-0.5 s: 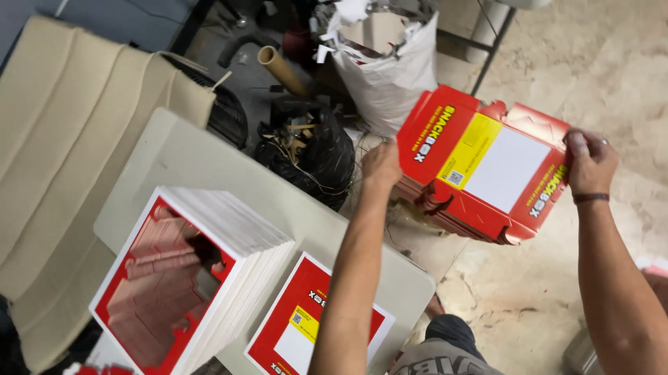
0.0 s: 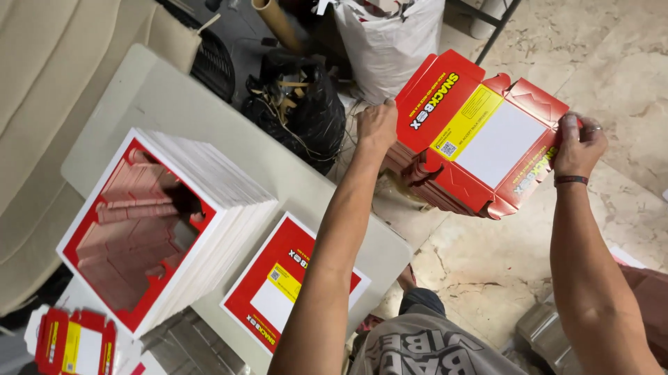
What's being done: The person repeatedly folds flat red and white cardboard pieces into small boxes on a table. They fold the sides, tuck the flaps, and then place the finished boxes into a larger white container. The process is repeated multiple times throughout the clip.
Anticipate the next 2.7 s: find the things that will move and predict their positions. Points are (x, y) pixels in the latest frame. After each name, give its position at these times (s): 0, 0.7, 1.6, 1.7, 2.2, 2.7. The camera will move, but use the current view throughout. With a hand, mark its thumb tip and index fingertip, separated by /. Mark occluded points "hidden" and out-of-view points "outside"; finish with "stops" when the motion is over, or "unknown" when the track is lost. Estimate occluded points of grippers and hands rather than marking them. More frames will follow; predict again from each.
red die-cut Snackbox blank: (481, 136) (441, 145) stops
red Snackbox sheet with white border: (289, 290) (289, 290) (274, 309) (273, 308) (270, 310) (290, 313)
left hand: (386, 127)/(388, 108) (286, 357)/(269, 354) outside/(267, 362) outside/(268, 364) (268, 373)/(257, 362) outside/(272, 366)
right hand: (570, 115)/(564, 120) (372, 264)/(374, 258) (353, 273)/(363, 264) (351, 273)/(362, 263) (326, 292)/(342, 272) (346, 307)/(357, 293)

